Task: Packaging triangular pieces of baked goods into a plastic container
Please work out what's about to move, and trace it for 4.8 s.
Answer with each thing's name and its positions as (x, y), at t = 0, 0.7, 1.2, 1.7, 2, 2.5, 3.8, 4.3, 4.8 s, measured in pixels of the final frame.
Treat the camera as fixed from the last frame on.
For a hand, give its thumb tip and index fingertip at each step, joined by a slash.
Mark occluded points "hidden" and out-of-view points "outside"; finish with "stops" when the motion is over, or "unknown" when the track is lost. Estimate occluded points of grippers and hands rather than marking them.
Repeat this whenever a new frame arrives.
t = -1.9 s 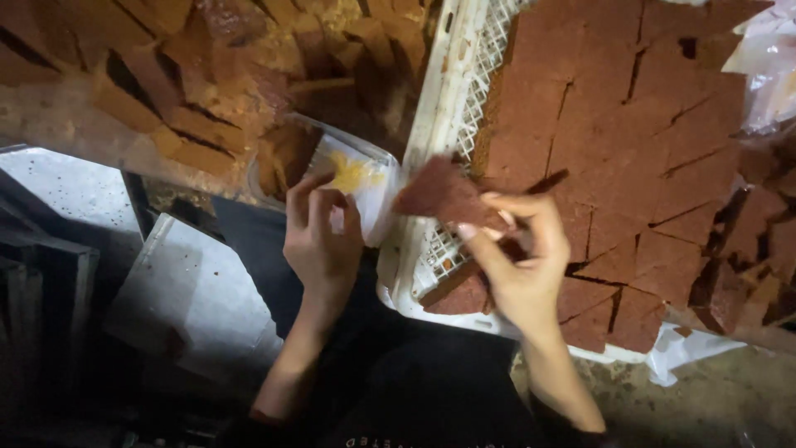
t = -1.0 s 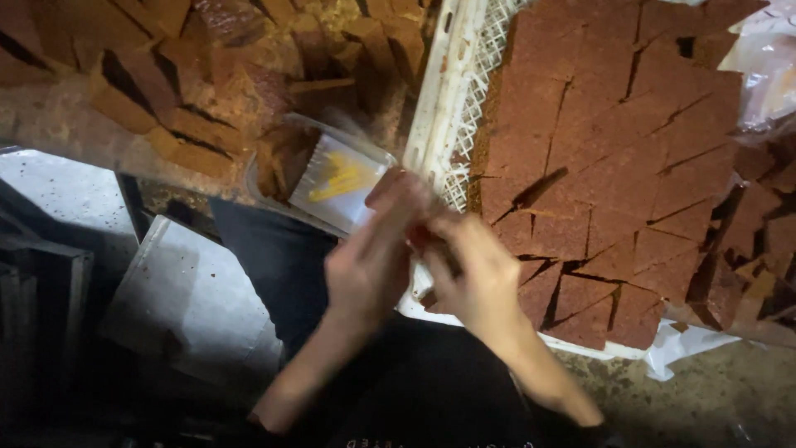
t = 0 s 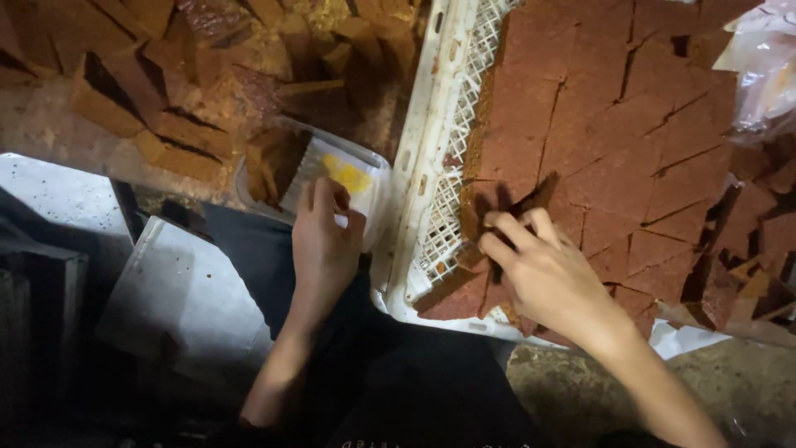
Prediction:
triangular brown cake piece: (479, 253) (399, 214) (428, 186) (463, 189) (504, 247) hidden hidden hidden hidden
triangular brown cake piece: (491, 197) (491, 197) (491, 197) hidden hidden hidden (471, 217) (393, 208) (403, 179)
clear wrapper with yellow logo: (345, 178) (351, 159) (427, 208) (477, 217) (561, 281) hidden hidden hidden hidden
clear wrapper with yellow logo: hidden hidden hidden hidden hidden hidden (343, 180) (328, 165) (416, 180)
left hand: (349, 208)/(342, 201) (363, 218)/(376, 170) (457, 277)/(461, 242) (439, 244)/(422, 197) (465, 253)/(443, 197) (430, 230)/(427, 222) (353, 202)/(349, 181) (358, 205)/(372, 167) (435, 262)/(448, 236)
right hand: (523, 286)/(491, 251) (423, 254)/(420, 227) (457, 222)/(470, 211) (519, 191)/(510, 174) (570, 241)/(542, 234) (537, 202)/(525, 175) (480, 241)/(498, 209) (400, 245)/(405, 210) (443, 227)/(446, 197)

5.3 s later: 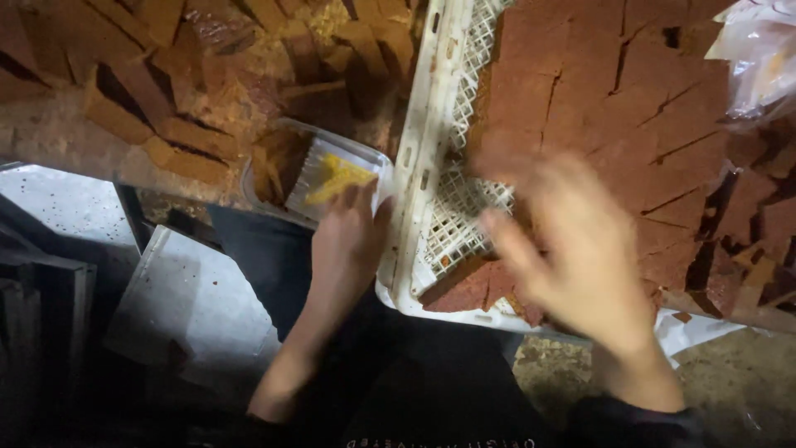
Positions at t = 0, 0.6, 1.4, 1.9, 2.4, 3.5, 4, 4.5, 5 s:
triangular brown cake piece: (459, 290) (473, 209) (387, 196) (395, 185) hidden hidden hidden hidden hidden
triangular brown cake piece: hidden hidden (531, 201) (531, 201) (531, 201) (373, 203) (468, 175) (412, 201) (450, 210)
clear wrapper with yellow logo: hidden (343, 170) (348, 144) (372, 146) hidden hidden hidden hidden hidden
clear wrapper with yellow logo: hidden hidden hidden hidden hidden hidden (339, 164) (326, 160) (451, 241)
left hand: (384, 200)/(375, 182) (349, 201)/(346, 191) (381, 176)/(379, 145) (414, 216)/(427, 169) (382, 190)/(378, 176) (366, 209)/(373, 155) (345, 196)/(352, 195) (368, 200)/(381, 163) (434, 285)/(449, 261)
right hand: (496, 213)/(505, 176) (463, 218)/(500, 177) (424, 236)/(411, 219) (440, 219)/(435, 206) (638, 124)/(757, 59) (394, 233)/(381, 211) (503, 191)/(497, 188) (440, 235)/(436, 233) (466, 229)/(445, 216)

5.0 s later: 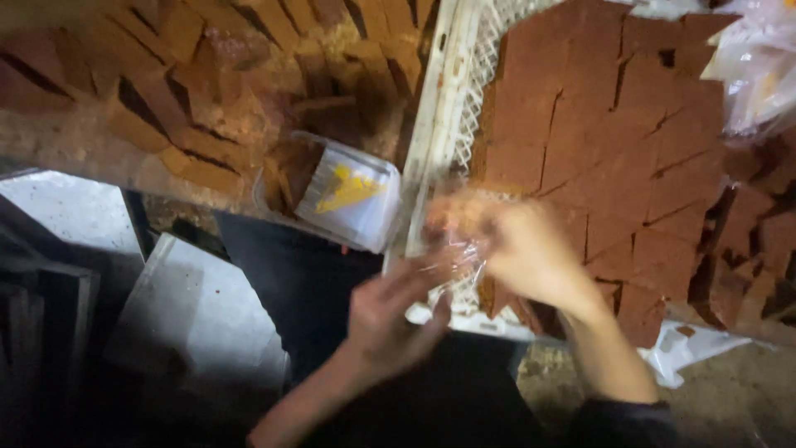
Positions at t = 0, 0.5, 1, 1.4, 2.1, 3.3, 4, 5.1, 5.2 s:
triangular brown cake piece: (515, 152) (515, 152) (504, 168) (595, 156) (436, 240) hidden hidden hidden hidden
triangular brown cake piece: (504, 175) (504, 175) (504, 175) (504, 175) (504, 175) (481, 182) (421, 225) (438, 184) (423, 226)
clear wrapper with yellow logo: hidden hidden (356, 180) (346, 174) (351, 143) hidden hidden hidden hidden
clear wrapper with yellow logo: hidden hidden hidden hidden hidden hidden (345, 177) (457, 223) (437, 226)
left hand: (441, 292)/(456, 267) (383, 196)/(356, 223) (362, 207)/(360, 198) (365, 208)/(388, 180) (399, 207)/(411, 171) (393, 211)/(375, 211) (369, 218)/(384, 185) (463, 288)/(501, 258) (461, 298)/(490, 268)
right hand: (472, 238)/(451, 225) (491, 187)/(502, 147) (494, 193)/(510, 151) (521, 174)/(576, 151) (424, 250)/(415, 215) (491, 197)/(500, 186) (434, 238)/(440, 206) (491, 212)/(485, 190) (504, 240)/(457, 195)

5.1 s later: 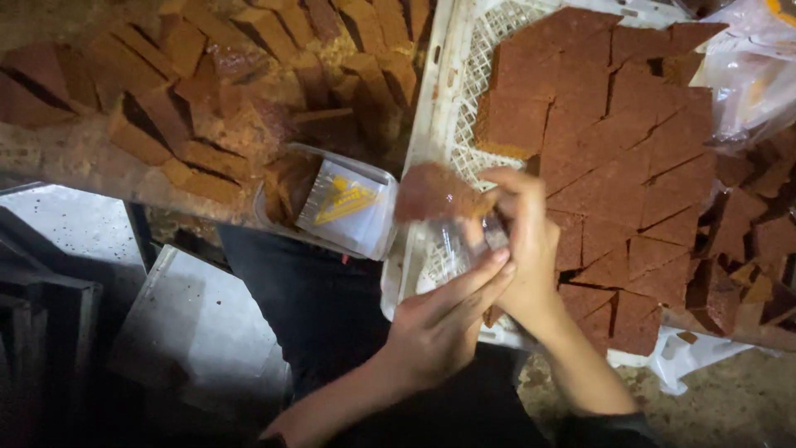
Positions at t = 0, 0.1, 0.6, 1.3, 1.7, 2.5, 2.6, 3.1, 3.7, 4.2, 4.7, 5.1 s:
triangular brown cake piece: (435, 193) (422, 233) hidden hidden hidden hidden hidden hidden hidden hidden hidden hidden
triangular brown cake piece: (512, 111) (512, 111) (512, 111) (506, 150) (444, 229) hidden hidden hidden hidden hidden hidden hidden
triangular brown cake piece: (507, 139) (507, 139) (507, 139) (507, 139) (507, 139) (507, 139) (507, 139) (511, 159) (480, 205) (455, 210) (412, 242) (421, 245)
clear wrapper with yellow logo: (454, 230) (434, 234) hidden hidden hidden hidden hidden hidden hidden hidden hidden hidden
clear wrapper with yellow logo: hidden hidden hidden (344, 185) (341, 184) (488, 156) hidden hidden hidden hidden hidden hidden
clear wrapper with yellow logo: hidden hidden hidden hidden hidden hidden hidden hidden (350, 193) (351, 194) (371, 176) (396, 195)
left hand: (461, 294)/(497, 265) (458, 303)/(486, 273) (394, 208)/(365, 223) (366, 220)/(381, 199) (371, 221)/(389, 188) (402, 252)/(408, 234) (385, 219)/(382, 199) (370, 215)/(369, 208) (362, 231)/(355, 209) (352, 226)/(352, 231) (382, 223)/(398, 192) (418, 235)/(427, 210)
right hand: (487, 219)/(481, 198) (500, 246)/(454, 203) (491, 128)/(513, 98) (493, 154)/(521, 120) (450, 253)/(465, 210) (522, 171)/(556, 189) (583, 111)/(727, 28) (501, 168)/(531, 131) (484, 230)/(495, 200) (468, 233)/(484, 208) (437, 263)/(432, 251) (437, 250)/(437, 239)

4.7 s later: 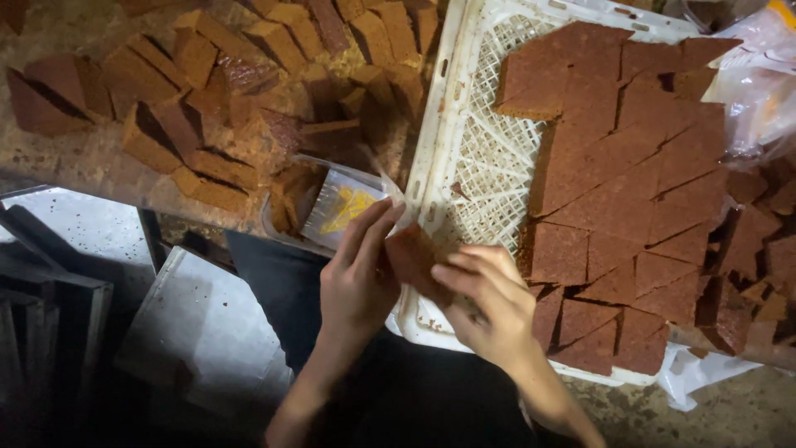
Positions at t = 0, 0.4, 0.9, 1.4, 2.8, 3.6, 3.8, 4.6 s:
triangular brown cake piece: (501, 313) (501, 313) (501, 313) (495, 307) (413, 232) hidden hidden hidden
triangular brown cake piece: (545, 317) (545, 317) (545, 317) hidden hidden (460, 245) (464, 243) (491, 249)
clear wrapper with yellow logo: (377, 193) (401, 212) hidden hidden hidden hidden hidden hidden
clear wrapper with yellow logo: hidden hidden hidden (359, 202) (427, 265) hidden hidden hidden
left hand: (386, 239)/(403, 210) (423, 252)/(432, 227) (386, 222)/(383, 208) (381, 220)/(363, 231) (469, 342)/(483, 318) (376, 218)/(370, 216) (394, 227)/(376, 237) (365, 224)/(368, 226)
right hand: (442, 280)/(436, 268) (442, 267)/(441, 256) (564, 221)/(629, 191) (553, 352)/(471, 318) (455, 261)/(450, 222) (448, 271)/(480, 248) (455, 263)/(490, 239) (505, 269)/(497, 233)

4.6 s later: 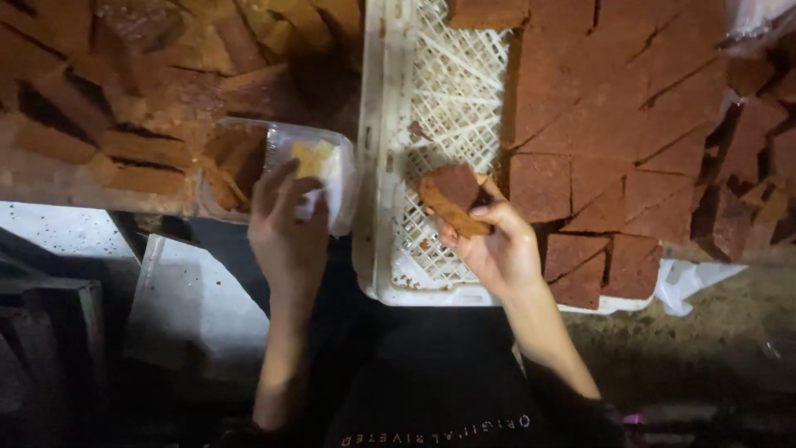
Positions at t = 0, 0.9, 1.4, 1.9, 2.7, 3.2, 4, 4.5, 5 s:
triangular brown cake piece: (454, 199) (382, 210) (383, 209) hidden hidden hidden hidden hidden hidden
square brown cake piece: (540, 187) (540, 187) (540, 187) (540, 187) (525, 156) (456, 177) (442, 174) (407, 149) hidden
clear plastic container of wrappers: (276, 172) (276, 172) (276, 172) (276, 172) (273, 179) (272, 176) (268, 180) stops
clear wrapper with yellow logo: (311, 159) (291, 158) (305, 142) hidden hidden hidden hidden hidden hidden
left hand: (316, 189)/(317, 192) (350, 208)/(356, 163) (375, 203)/(376, 158) (355, 230)/(356, 210) (294, 189)/(289, 209) (285, 187)/(278, 209) (288, 187)/(285, 207) (288, 191)/(285, 210) (284, 190)/(283, 216)
right hand: (475, 217)/(463, 176) (412, 229)/(391, 216) (406, 231)/(389, 217) (538, 140)/(584, 75) (496, 190)/(518, 188) (451, 188)/(491, 154) (411, 207)/(450, 140) (376, 199)/(404, 107) (267, 126)/(257, 2)

